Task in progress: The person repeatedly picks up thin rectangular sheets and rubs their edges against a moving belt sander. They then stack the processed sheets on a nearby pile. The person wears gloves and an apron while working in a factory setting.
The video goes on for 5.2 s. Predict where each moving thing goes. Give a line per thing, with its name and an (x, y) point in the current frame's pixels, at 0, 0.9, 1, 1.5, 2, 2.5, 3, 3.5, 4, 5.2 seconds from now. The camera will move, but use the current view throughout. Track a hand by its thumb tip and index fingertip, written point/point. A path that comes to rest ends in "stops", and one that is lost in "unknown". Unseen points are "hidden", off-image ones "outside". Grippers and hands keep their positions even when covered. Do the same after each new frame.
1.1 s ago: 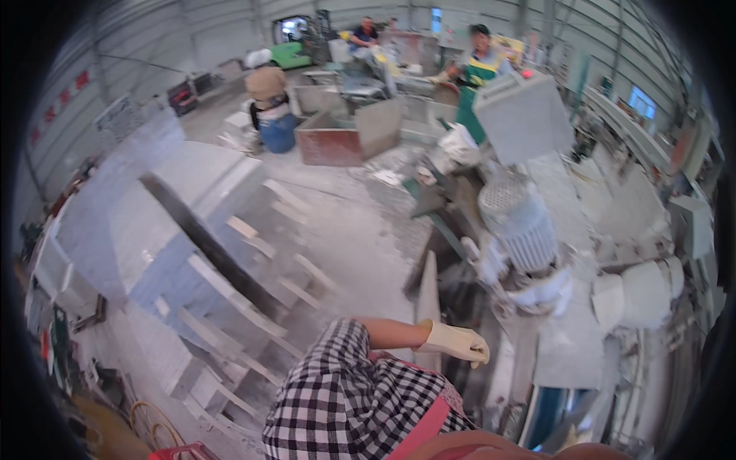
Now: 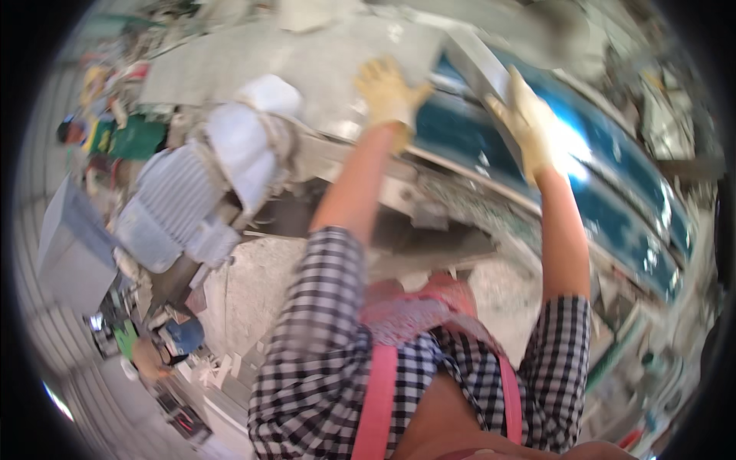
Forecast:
stack of grey-white rectangular marble tiles: (492, 92) (511, 101) (514, 100) (512, 102) (498, 103) (487, 132) (507, 131) (507, 131) (508, 134) (346, 378)
grey-white rectangular marble tile: (400, 71) (447, 83) (471, 95) hidden hidden hidden hidden hidden hidden hidden
left hand: (432, 87)/(385, 56) (441, 51)/(445, 49) (464, 65)/(473, 60) (488, 90)/(498, 91) (369, 155)/(374, 143) (429, 129)/(434, 76) (431, 107)/(429, 79) (443, 124)/(434, 78) (447, 133)/(441, 83) (353, 407)/(347, 395)
right hand: (474, 86)/(494, 59) (515, 93)/(523, 70) (520, 90)/(526, 69) (507, 96)/(529, 63) (492, 99)/(503, 68) (504, 148)/(513, 98) (540, 190)/(565, 165) (549, 181)/(567, 160) (546, 184)/(564, 164) (350, 336)/(341, 319)

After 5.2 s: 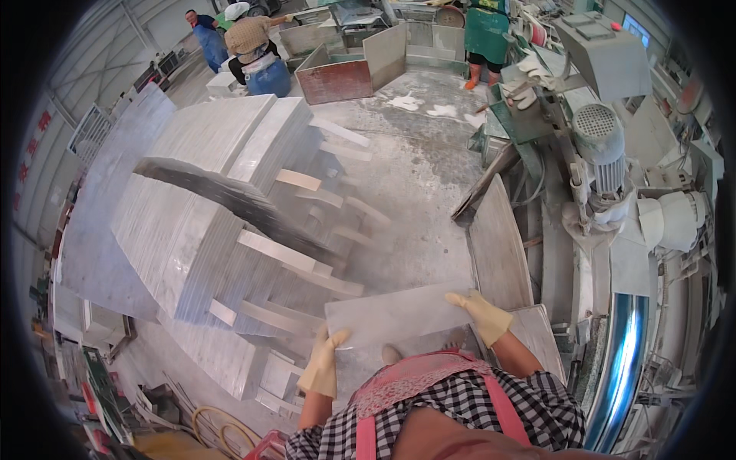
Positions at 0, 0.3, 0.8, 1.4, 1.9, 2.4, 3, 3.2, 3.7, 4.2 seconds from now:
stack of grey-white rectangular marble tiles: (399, 315) (363, 320) (322, 365) (303, 366) (277, 343) (268, 337) (276, 341) (272, 340) (272, 334) (272, 334)
left hand: (354, 333)/(348, 316) (323, 355)/(312, 340) (296, 404)/(292, 394) (292, 403)/(289, 399) (260, 372)/(251, 369) (255, 367)/(255, 363) (247, 369)/(255, 369) (251, 376)/(254, 376) (250, 360)/(249, 361) (259, 378)/(247, 368)
right hand: (460, 309)/(461, 294) (407, 286)/(419, 279) (331, 313)/(342, 308) (308, 333)/(314, 323) (296, 313)/(287, 296) (275, 297)/(281, 289) (275, 299)/(286, 293) (285, 303)/(286, 295) (290, 308)/(279, 302) (292, 313)/(287, 304)

